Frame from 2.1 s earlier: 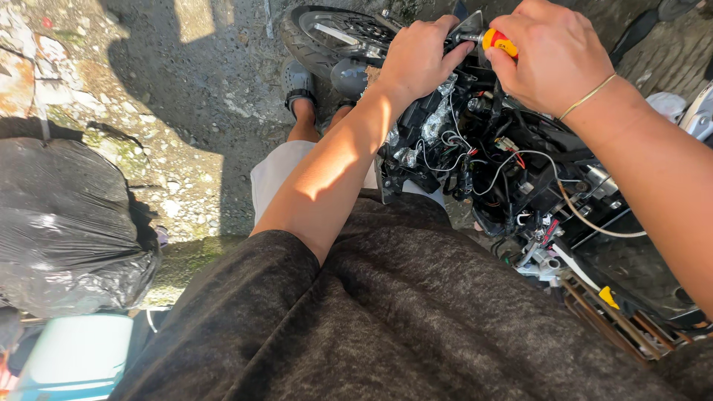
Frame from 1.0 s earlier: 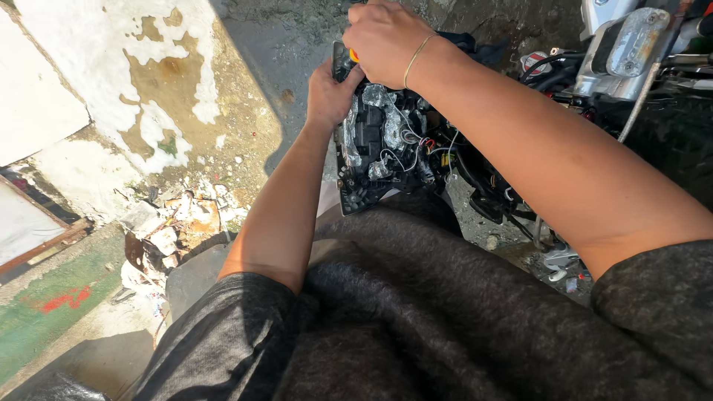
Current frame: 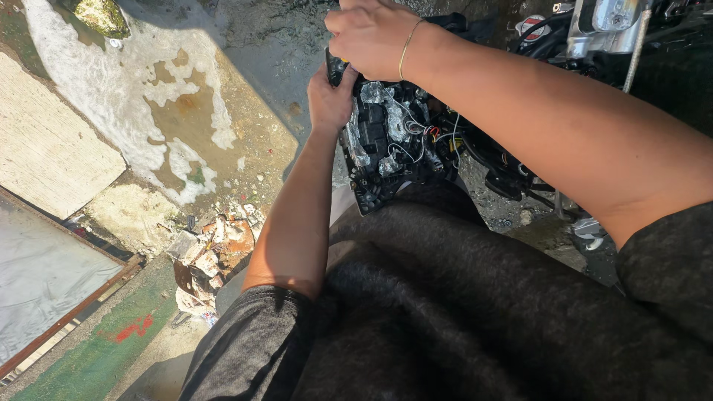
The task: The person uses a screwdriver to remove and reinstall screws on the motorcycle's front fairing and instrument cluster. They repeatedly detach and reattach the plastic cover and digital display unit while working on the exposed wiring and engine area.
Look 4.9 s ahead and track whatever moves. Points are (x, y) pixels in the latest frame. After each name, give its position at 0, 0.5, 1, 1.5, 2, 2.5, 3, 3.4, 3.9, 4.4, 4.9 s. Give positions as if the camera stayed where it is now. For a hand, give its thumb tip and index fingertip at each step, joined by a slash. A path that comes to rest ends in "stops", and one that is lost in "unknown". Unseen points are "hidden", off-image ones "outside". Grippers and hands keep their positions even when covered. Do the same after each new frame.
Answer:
red and yellow screwdriver: (343, 60) hidden hidden hidden hidden hidden (371, 38) (367, 162) (368, 188) (370, 190) (373, 185)
black headlight fairing with foil patches: (381, 136) (382, 133) (383, 129) (381, 129) (383, 131) (381, 132) (373, 124) (358, 114) (372, 111) stops
left hand: (354, 65)/(344, 60) (355, 65)/(342, 53) (358, 65)/(339, 55) (358, 64)/(339, 57) (363, 68)/(345, 52) (364, 75)/(343, 50) (365, 101)/(323, 65) (364, 169)/(364, 175) (379, 157)/(377, 167) (383, 156)/(380, 164) (384, 155)/(381, 162)
right hand: (362, 61)/(351, 55) (370, 60)/(373, 51) (372, 64)/(371, 52) (363, 61)/(371, 49) (382, 59)/(384, 52) (372, 62)/(376, 55) (370, 55)/(387, 34) (367, 173)/(369, 154) (371, 199)/(372, 183) (379, 201)/(378, 187) (379, 196)/(379, 183)

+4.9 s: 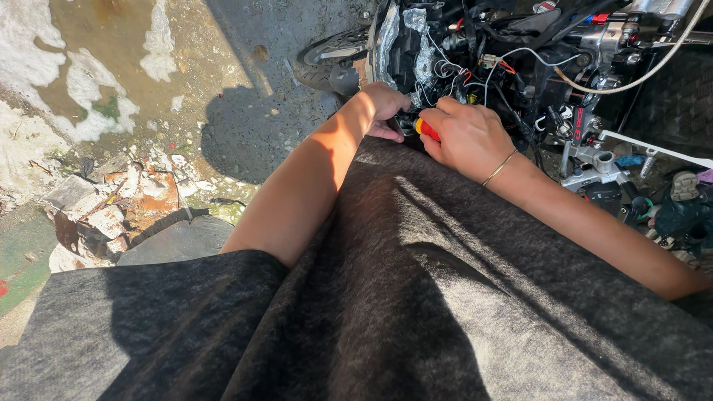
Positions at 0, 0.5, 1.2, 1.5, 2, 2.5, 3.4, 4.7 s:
red and yellow screwdriver: (422, 127) (427, 127) hidden hidden hidden (419, 122) (446, 105) (698, 102)
black headlight fairing with foil patches: (405, 56) (406, 53) (409, 50) (407, 49) (404, 44) (408, 48) (396, 26) (463, 45)
left hand: (410, 106)/(400, 115) (411, 101)/(404, 111) (416, 100)/(409, 116) (414, 99)/(408, 114) (414, 95)/(416, 110) (413, 93)/(406, 108) (391, 82)/(378, 95) (449, 98)/(420, 96)
right hand: (427, 139)/(430, 125) (430, 139)/(429, 122) (433, 137)/(426, 126) (429, 133)/(434, 124) (424, 125)/(433, 117) (415, 129)/(433, 126) (437, 121)/(452, 111) (692, 108)/(703, 95)

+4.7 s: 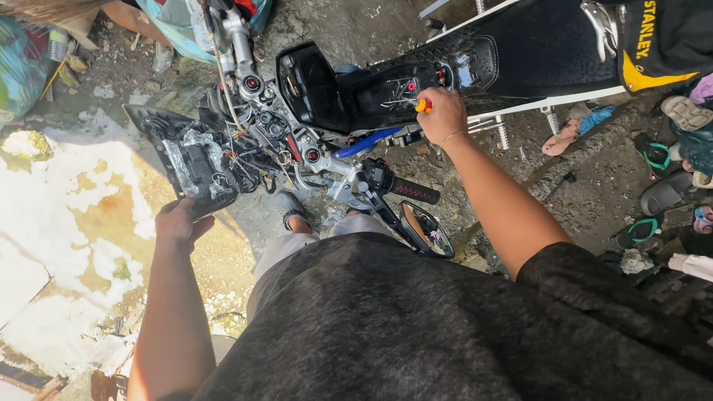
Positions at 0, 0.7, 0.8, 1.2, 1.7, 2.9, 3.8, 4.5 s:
red and yellow screwdriver: (423, 106) (389, 110) (389, 107) (387, 109) hidden hidden hidden hidden
black headlight fairing with foil patches: (192, 163) (191, 178) (192, 177) (193, 184) (195, 178) (145, 171) (155, 176) (182, 171)
digital instrument cluster with black cover: (214, 109) (214, 109) (214, 109) (214, 109) (214, 109) (214, 109) (212, 105) (156, 82)
left hand: (191, 198)/(188, 203) (195, 213)/(188, 217) (196, 215)/(189, 219) (196, 215)/(190, 216) (188, 209)/(194, 211) (112, 154)/(116, 142) (136, 163)/(127, 152) (154, 163)/(152, 158)
right hand: (422, 112)/(421, 100) (394, 112)/(388, 103) (393, 114)/(386, 105) (392, 111)/(383, 103) (392, 146)/(403, 161) (161, 205)/(172, 197) (186, 125)/(192, 118) (151, 86)/(157, 89)

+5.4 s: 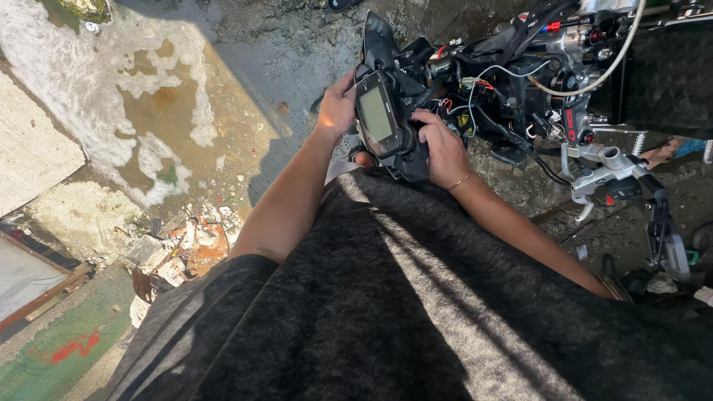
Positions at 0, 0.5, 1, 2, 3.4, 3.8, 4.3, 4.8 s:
black headlight fairing with foil patches: (407, 167) (397, 165) (399, 159) (400, 156) (391, 161) (394, 162) (391, 161) (384, 154)
digital instrument cluster with black cover: (388, 106) (382, 101) (389, 96) (387, 92) (382, 98) (384, 92) (383, 96) (374, 98)
left hand: (361, 85)/(359, 72) (349, 71)/(363, 78) (350, 72)/(354, 87) (358, 101)/(350, 83) (353, 92)/(355, 77) (356, 86)/(359, 82) (345, 69)/(363, 84) (382, 65)/(355, 62)
right hand: (425, 143)/(427, 135) (424, 157)/(411, 98) (392, 114)/(408, 67) (390, 105)/(403, 56) (379, 108)/(388, 74) (383, 100)/(389, 71) (382, 103)/(389, 72) (375, 111)/(387, 74)

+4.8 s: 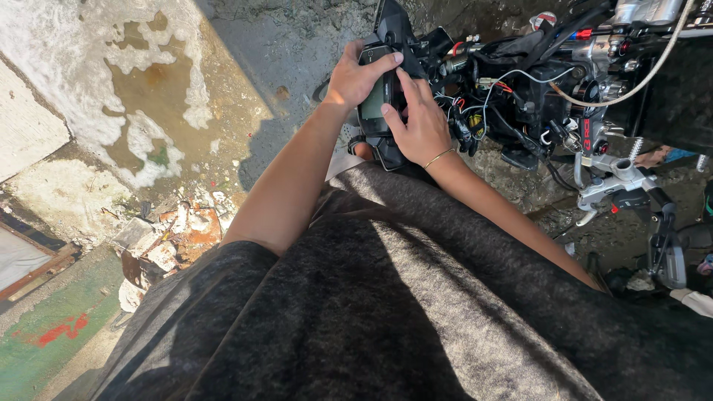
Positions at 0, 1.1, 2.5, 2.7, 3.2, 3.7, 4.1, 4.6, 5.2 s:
black headlight fairing with foil patches: (392, 154) (407, 123) (442, 106) (446, 108) (448, 112) (449, 109) (460, 107) (459, 99) (462, 100)
digital instrument cluster with black cover: (384, 89) (388, 87) (387, 74) (386, 80) (394, 79) (390, 79) (400, 85) (415, 73) (434, 61)
left hand: (395, 60)/(367, 52) (391, 53)/(365, 43) (406, 105)/(382, 100) (399, 108)/(375, 109) (405, 151)/(384, 148) (403, 145)/(385, 149) (413, 136)/(400, 151) (423, 126)/(409, 138) (437, 119)/(415, 131)
right hand: (385, 109)/(401, 70) (415, 125)/(425, 89) (380, 166)/(400, 129) (384, 164)/(402, 127) (401, 160)/(407, 126) (408, 171)/(409, 137) (429, 167)/(423, 131) (585, 224)/(565, 196) outside

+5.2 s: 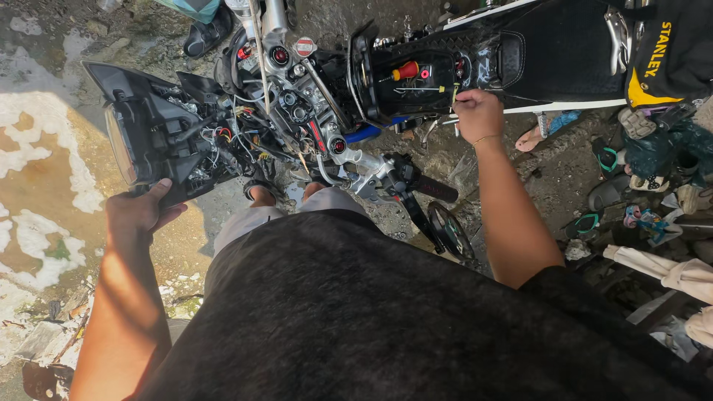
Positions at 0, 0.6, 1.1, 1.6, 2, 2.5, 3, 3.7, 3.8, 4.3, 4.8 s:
black headlight fairing with foil patches: (200, 156) (212, 159) (218, 158) (221, 165) (218, 162) (222, 162) (219, 162) (208, 167) (209, 183) (195, 150) (198, 151)
digital instrument cluster with black cover: (143, 136) (157, 142) (161, 146) (166, 148) (165, 149) (162, 156) (156, 161) (149, 167) (150, 166) stops
small silver screw: hidden hidden hidden hidden hidden hidden hidden (157, 191) (145, 191) (162, 206) hidden
left hand: (166, 180)/(164, 193) (181, 186)/(175, 197) (184, 188)/(178, 196) (189, 190)/(185, 198) (189, 191)/(186, 196) (190, 196)/(186, 206) (186, 198)/(181, 204) (185, 208)/(173, 216) (186, 208)/(175, 216) (192, 205)/(180, 212) (191, 206)/(179, 211)
right hand: (456, 102)/(456, 99) (441, 80)/(439, 74) (428, 76)/(425, 73) (421, 91)/(438, 83) (428, 90)/(437, 83) (428, 83)/(434, 75) (442, 74)/(453, 68) (172, 188)/(167, 184) (154, 191)/(152, 187) (167, 206)/(166, 202) (163, 208)/(160, 207)

